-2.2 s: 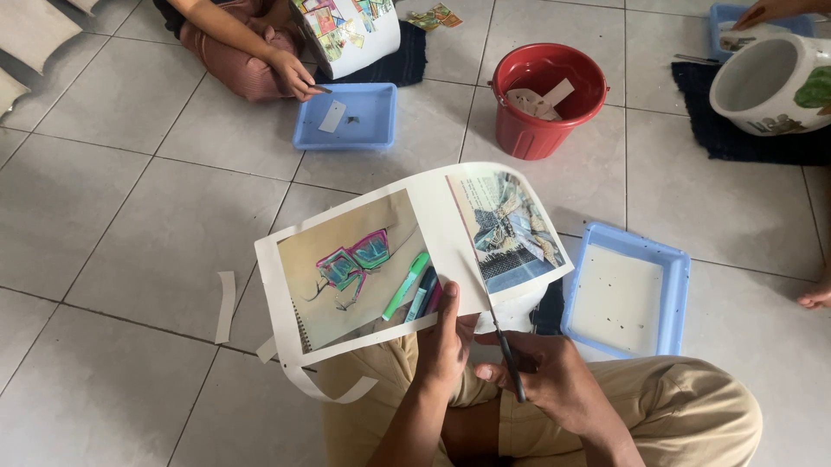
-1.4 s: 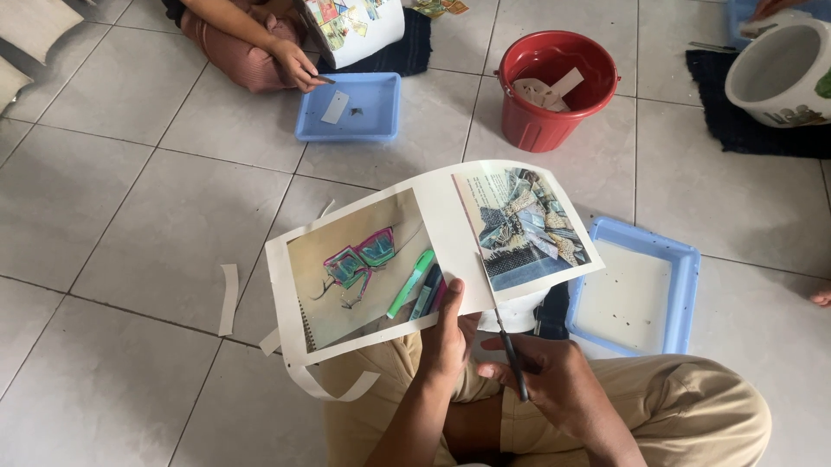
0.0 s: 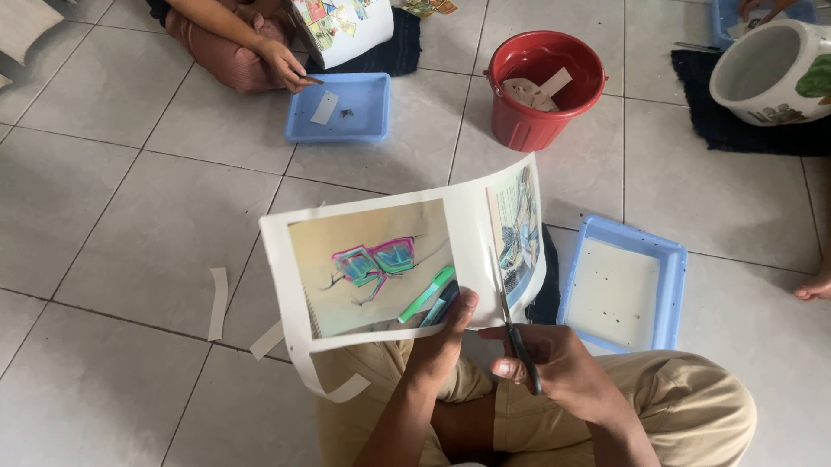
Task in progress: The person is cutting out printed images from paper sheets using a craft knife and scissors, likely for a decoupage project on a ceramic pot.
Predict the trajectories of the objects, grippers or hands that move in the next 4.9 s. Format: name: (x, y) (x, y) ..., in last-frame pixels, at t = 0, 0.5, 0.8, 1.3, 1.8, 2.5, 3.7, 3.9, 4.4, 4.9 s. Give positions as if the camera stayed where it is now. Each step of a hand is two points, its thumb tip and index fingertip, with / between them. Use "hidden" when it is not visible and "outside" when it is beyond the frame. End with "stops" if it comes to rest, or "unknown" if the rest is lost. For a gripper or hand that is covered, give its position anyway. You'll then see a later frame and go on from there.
black-handled scissors: (510, 326) (513, 321) (535, 318) (558, 339) (560, 359) (583, 374) (565, 387) (561, 384) (563, 378) (566, 375)
paper print of sunglasses and markers: (377, 267) (381, 325) (385, 388) (404, 376) (408, 419) (395, 395) (428, 416) (430, 418) (436, 423) (435, 423)
paper print of patchwork dress: (517, 239) (502, 246) (487, 253) (533, 217) (520, 246) (484, 257) (532, 276) (545, 275) (556, 263) (553, 263)
right hand: (491, 364)/(476, 338) (499, 370)/(520, 340) (527, 356)/(539, 317) (557, 416)/(530, 355) (556, 430)/(541, 353) (588, 432)/(579, 391) (566, 459)/(618, 407) outside/(588, 418) (573, 461)/(593, 415) (571, 441)/(624, 408)

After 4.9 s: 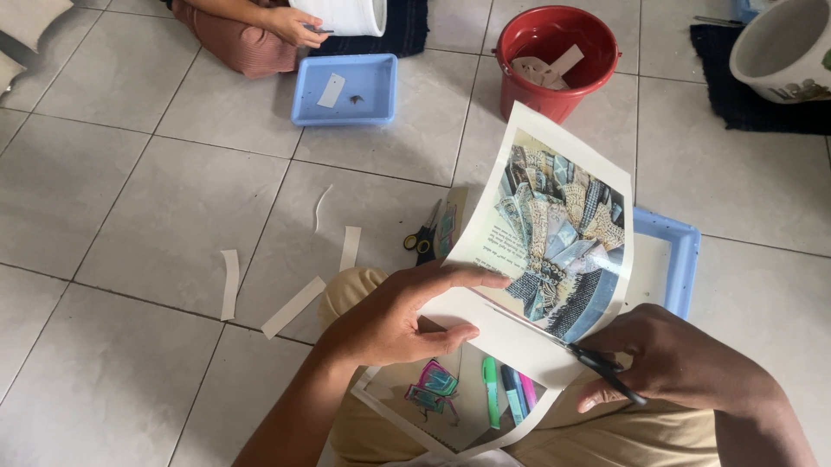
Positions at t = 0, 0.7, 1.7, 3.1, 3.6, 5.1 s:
black-handled scissors: (571, 349) (571, 349) (591, 352) (601, 376) (605, 379) (560, 360)
paper print of sunglasses and markers: (439, 390) (422, 373) (441, 389) (422, 399) (428, 398) (447, 415)
paper print of patchwork dress: (558, 233) (523, 224) (539, 232) (537, 270) (505, 259) (578, 243)
left hand: (473, 333)/(500, 282) (455, 309)/(493, 263) (471, 328)/(505, 272) (467, 341)/(487, 261) (475, 340)/(498, 271) (502, 359)/(535, 302)
right hand: (575, 412)/(628, 381) (569, 416)/(585, 394) (597, 423)/(603, 394) (610, 438)/(590, 408) (623, 447)/(595, 418) (555, 427)/(564, 382)

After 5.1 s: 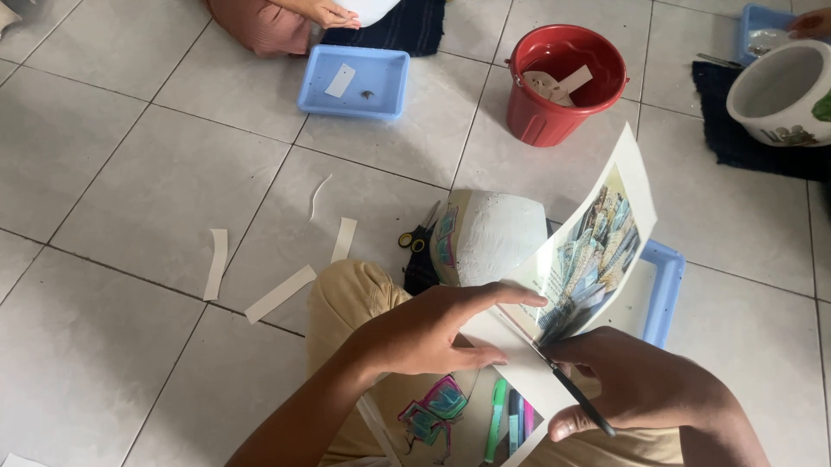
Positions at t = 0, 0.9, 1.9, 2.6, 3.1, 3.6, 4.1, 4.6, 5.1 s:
black-handled scissors: (553, 367) (555, 360) (565, 365) (565, 370) (551, 365) (623, 355) (566, 347) (543, 368) (563, 313)
paper print of sunglasses and markers: (441, 411) (446, 420) (451, 422) (453, 419) (442, 409) (350, 330) (226, 244) (272, 275) (272, 275)
paper print of patchwork dress: (587, 253) (605, 250) (564, 265) (545, 282) (548, 266) (372, 170) (3, 285) (156, 292) (467, 329)
left hand: (500, 361)/(538, 306) (486, 347)/(525, 289) (490, 346)/(527, 282) (488, 357)/(527, 309) (479, 361)/(515, 310) (310, 256)/(289, 192) (159, 279)/(97, 291) (219, 298)/(183, 297) (427, 331)/(413, 321)
right hand: (544, 432)/(553, 390) (553, 421)/(564, 399) (558, 420)/(601, 400) (554, 419)/(587, 409) (541, 406)/(564, 400) (612, 411)/(583, 363) (553, 388)/(545, 362) (527, 396)/(529, 382) (540, 328)/(529, 303)

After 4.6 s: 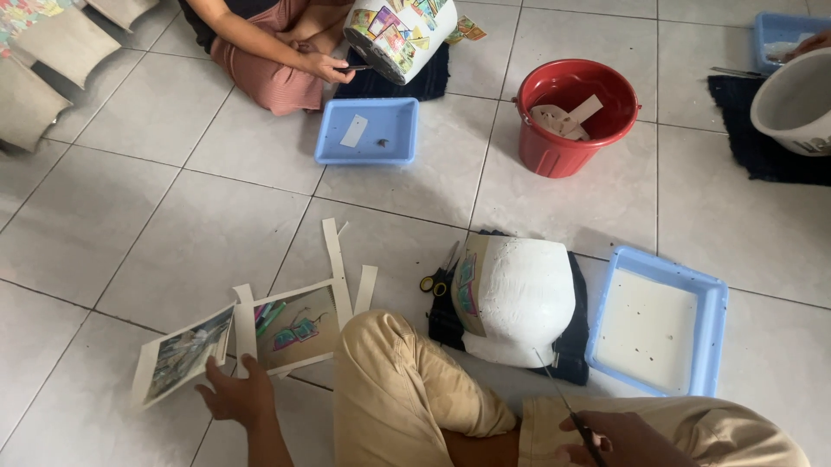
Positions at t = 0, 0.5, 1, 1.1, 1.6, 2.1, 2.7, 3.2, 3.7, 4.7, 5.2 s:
black-handled scissors: (575, 418) (589, 359) (637, 339) (672, 339) (684, 339) (722, 379) (548, 424) (540, 416) (539, 410) (553, 398) (568, 410)
paper print of patchwork dress: (186, 355) (487, 387) (530, 382) (532, 362) (576, 420) (537, 296) (599, 277) (596, 282) (585, 272) (537, 297) (488, 324)
left hand: (244, 356)/(211, 358) (442, 400)/(427, 389) (450, 430)/(448, 418) (431, 418)/(428, 409) (519, 375)/(505, 309) (430, 330)/(412, 303) (495, 345)/(492, 333) (490, 351)/(491, 339) (484, 348)/(486, 340) (498, 358)/(503, 341) (446, 370)/(440, 266)
right hand: (561, 451)/(562, 433) (566, 378)/(553, 348) (590, 352)/(596, 326) (605, 344)/(628, 313) (607, 367)/(612, 317) (682, 382)/(662, 375) outside/(528, 442) (512, 460)/(520, 430) (513, 453)/(519, 420) (525, 445)/(539, 424) (561, 455)/(576, 422)

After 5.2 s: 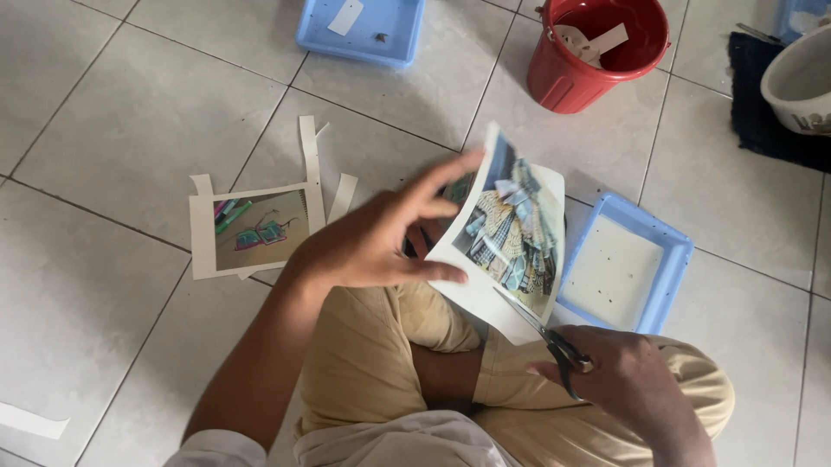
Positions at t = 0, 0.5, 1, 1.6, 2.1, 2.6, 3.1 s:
black-handled scissors: (547, 335) (566, 368) (561, 367) (575, 364) (567, 352) (562, 349) (559, 366)
paper print of patchwork dress: (512, 231) (587, 242) (587, 241) (593, 234) (579, 224) (566, 221) (555, 264)
left hand: (455, 275)/(466, 160) (474, 323)/(511, 295) (477, 325)/(515, 304) (475, 328)/(521, 297) (475, 310)/(517, 282) (483, 321)/(525, 286) (494, 338)/(534, 303)
right hand: (533, 373)/(552, 346) (565, 432)/(564, 388) (563, 432)/(555, 381) (571, 418)/(568, 386) (557, 400)/(562, 379) (541, 417)/(547, 371) (542, 432)/(580, 399)

